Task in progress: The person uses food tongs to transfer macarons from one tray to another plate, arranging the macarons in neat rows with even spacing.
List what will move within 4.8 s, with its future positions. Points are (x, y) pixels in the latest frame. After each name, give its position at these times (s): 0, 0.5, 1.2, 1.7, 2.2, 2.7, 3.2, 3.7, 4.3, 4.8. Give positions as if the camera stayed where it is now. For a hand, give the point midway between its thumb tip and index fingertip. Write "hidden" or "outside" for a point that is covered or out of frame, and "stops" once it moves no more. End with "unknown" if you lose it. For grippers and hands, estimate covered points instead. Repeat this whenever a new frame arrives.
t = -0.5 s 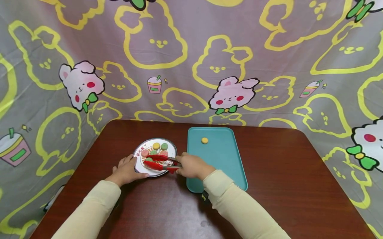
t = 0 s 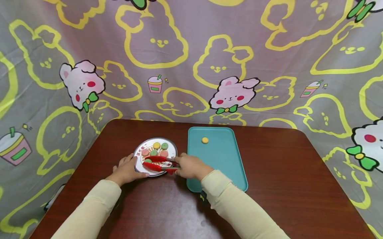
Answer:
red-tipped metal food tongs: (163, 164) (162, 165) (162, 164) (163, 163) (170, 157) (178, 153) (186, 149) (196, 147) (204, 147) (209, 145)
right hand: (174, 167) (172, 168) (173, 167) (174, 167) (181, 160) (189, 156) (199, 154) (208, 152) (217, 152) (222, 151)

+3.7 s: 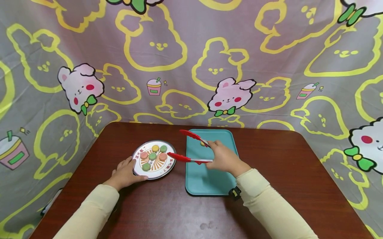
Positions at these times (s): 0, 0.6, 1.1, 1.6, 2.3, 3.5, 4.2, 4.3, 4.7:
red-tipped metal food tongs: (194, 149) (203, 149) (207, 147) (210, 146) (216, 146) stops
right hand: (207, 153) (216, 154) (221, 152) (223, 151) (228, 150) stops

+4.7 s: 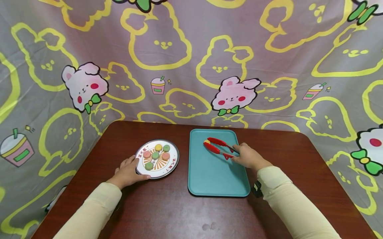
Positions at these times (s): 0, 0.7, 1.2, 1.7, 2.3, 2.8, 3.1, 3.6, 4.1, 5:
red-tipped metal food tongs: (222, 148) (223, 148) (223, 149) (222, 150) (218, 153) (213, 156) (212, 158) (208, 159) (202, 161) (193, 163)
yellow macaron: (207, 141) (208, 142) (207, 143) (204, 144) (199, 146) (194, 150) (192, 152) (187, 153) (181, 156) (173, 158)
right hand: (232, 153) (234, 153) (234, 154) (233, 156) (230, 159) (226, 163) (224, 164) (219, 166) (214, 166) (205, 167)

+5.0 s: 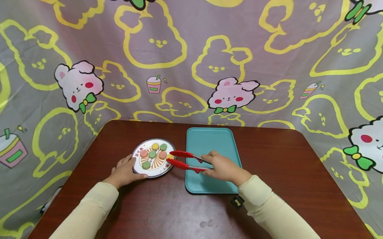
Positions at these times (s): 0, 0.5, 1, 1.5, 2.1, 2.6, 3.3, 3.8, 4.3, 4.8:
red-tipped metal food tongs: (190, 161) (186, 162) (181, 164) (178, 165) (177, 165) (177, 165) (178, 164) (187, 161) (198, 157) (210, 154)
yellow macaron: (170, 157) (166, 160) (161, 161) (159, 162) stops
right hand: (202, 166) (198, 167) (192, 167) (190, 166) (188, 166) (188, 166) (189, 166) (199, 163) (211, 161) (223, 160)

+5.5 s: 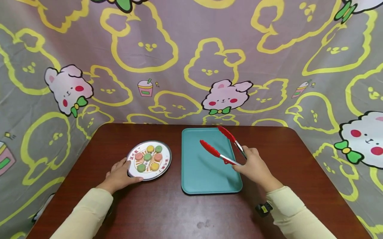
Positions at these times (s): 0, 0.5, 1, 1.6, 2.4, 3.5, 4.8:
red-tipped metal food tongs: (226, 147) (243, 145) (252, 142) (260, 143) (265, 146) stops
right hand: (238, 157) (252, 156) (260, 156) (266, 157) (270, 159) stops

